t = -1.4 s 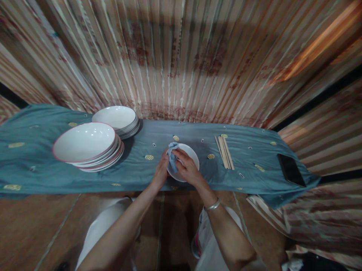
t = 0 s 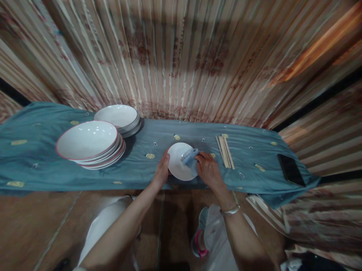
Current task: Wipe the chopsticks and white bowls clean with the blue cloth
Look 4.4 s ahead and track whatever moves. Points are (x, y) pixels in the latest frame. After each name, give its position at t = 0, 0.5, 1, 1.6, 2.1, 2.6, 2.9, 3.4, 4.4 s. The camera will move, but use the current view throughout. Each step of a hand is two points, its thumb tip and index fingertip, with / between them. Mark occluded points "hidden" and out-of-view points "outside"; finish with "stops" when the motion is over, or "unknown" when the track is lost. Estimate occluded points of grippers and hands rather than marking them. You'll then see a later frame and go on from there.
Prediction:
blue cloth: (190, 159) (194, 175) (185, 184) (173, 169) (174, 155) (180, 160) (180, 165) (175, 168) (181, 165)
right hand: (200, 162)/(194, 159) (200, 168)/(193, 170) (184, 178)/(180, 178) (175, 169)/(167, 163) (177, 164)/(173, 153) (186, 164)/(183, 165) (184, 167)/(184, 172) (178, 169)/(170, 168) (185, 167)/(184, 173)

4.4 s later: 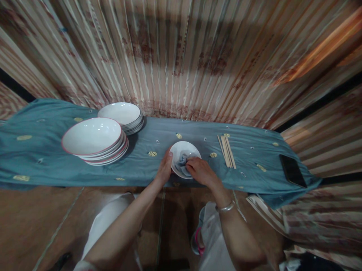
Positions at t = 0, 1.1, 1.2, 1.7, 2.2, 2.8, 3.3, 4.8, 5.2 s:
blue cloth: (183, 163) (177, 157) (178, 152) (183, 150) (189, 162) (184, 180) (174, 168) (182, 167) (178, 164)
right hand: (187, 165)/(186, 171) (179, 161)/(174, 148) (180, 160)/(176, 146) (188, 156)/(186, 145) (195, 162)/(192, 159) (182, 173)/(178, 173) (176, 167)/(171, 161) (184, 169)/(179, 171) (180, 167)/(173, 161)

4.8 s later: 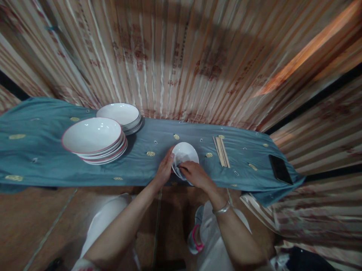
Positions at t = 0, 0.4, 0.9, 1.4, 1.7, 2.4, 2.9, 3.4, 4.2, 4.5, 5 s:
blue cloth: (180, 166) (176, 163) (180, 159) (184, 168) (182, 173) (179, 155) (186, 160) (185, 173) (177, 161) (176, 165) (183, 178)
right hand: (181, 168)/(177, 170) (178, 166)/(171, 160) (183, 164)/(180, 158) (183, 166)/(184, 172) (179, 166)/(179, 173) (181, 158)/(177, 148) (188, 162)/(187, 163) (181, 168)/(183, 176) (179, 158)/(175, 151) (178, 160)/(173, 153) (179, 174)/(176, 172)

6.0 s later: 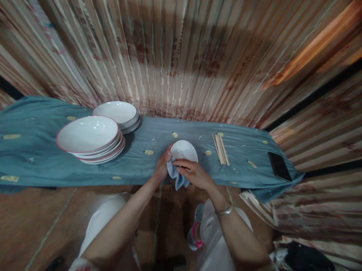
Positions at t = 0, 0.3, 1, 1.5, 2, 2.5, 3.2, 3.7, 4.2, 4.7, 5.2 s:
small white bowl with red floral pattern: (184, 157) (185, 159) (184, 160) (185, 160) (185, 160) (184, 160) (184, 158) (176, 158) (175, 156) (172, 151) (170, 148)
blue cloth: (178, 174) (175, 163) (185, 155) (181, 164) (177, 162) (182, 159) (181, 178) (192, 164) (203, 156) (207, 158) (170, 153)
left hand: (170, 151)/(175, 145) (171, 153)/(176, 146) (173, 154)/(176, 146) (173, 154)/(176, 146) (173, 154)/(176, 147) (173, 153)/(175, 147) (171, 152)/(174, 146) (163, 153)/(166, 148) (180, 179)/(183, 169) (176, 161)/(181, 161) (164, 149)/(166, 149)
right hand: (177, 169)/(170, 166) (176, 164)/(172, 153) (189, 161)/(186, 153) (183, 171)/(181, 173) (178, 167)/(171, 160) (184, 166)/(180, 160) (178, 175)/(174, 173) (193, 157)/(192, 153) (206, 149)/(204, 149) (211, 151)/(210, 151) (176, 153)/(173, 142)

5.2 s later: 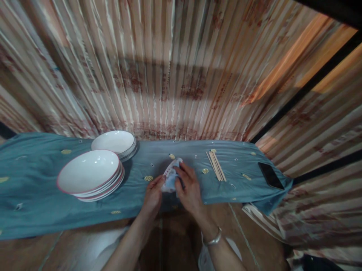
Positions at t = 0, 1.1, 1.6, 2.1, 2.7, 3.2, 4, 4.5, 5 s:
blue cloth: (173, 179) (180, 169) (180, 172) (182, 171) (165, 173) (171, 167) (182, 170) stops
left hand: (167, 176)/(168, 176) (159, 173)/(160, 174) (155, 172)/(159, 172) (162, 176)/(164, 178) (163, 178)/(164, 175) (163, 175)/(166, 174) (162, 175)/(163, 176) (160, 174)/(161, 173) (158, 173)/(162, 172)
right hand: (178, 178)/(174, 168) (182, 166)/(179, 158) (182, 168)/(179, 163) (185, 167)/(183, 159) (167, 184)/(163, 170) (172, 177)/(170, 163) (184, 165)/(182, 158) unknown

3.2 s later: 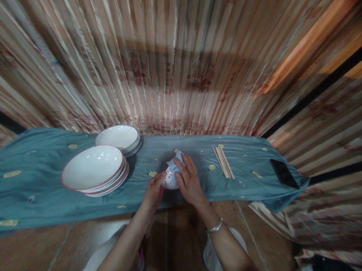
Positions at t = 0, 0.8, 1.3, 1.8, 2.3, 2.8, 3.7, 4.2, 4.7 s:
small white bowl with red floral pattern: (174, 174) (175, 172) (174, 171) (172, 170) (171, 171) (177, 172) (166, 172) stops
blue cloth: (176, 164) (187, 166) (187, 167) (186, 168) (186, 169) (191, 166) (180, 171) (177, 175) (169, 177)
left hand: (168, 172)/(170, 171) (166, 172)/(167, 173) (164, 171)/(166, 170) (162, 170)/(166, 169) (160, 171)/(163, 172) (167, 172)/(167, 170) (157, 169)/(162, 165) (155, 168)/(162, 162) (152, 165)/(162, 159)
right hand: (177, 174)/(175, 159) (190, 162)/(187, 154) unknown

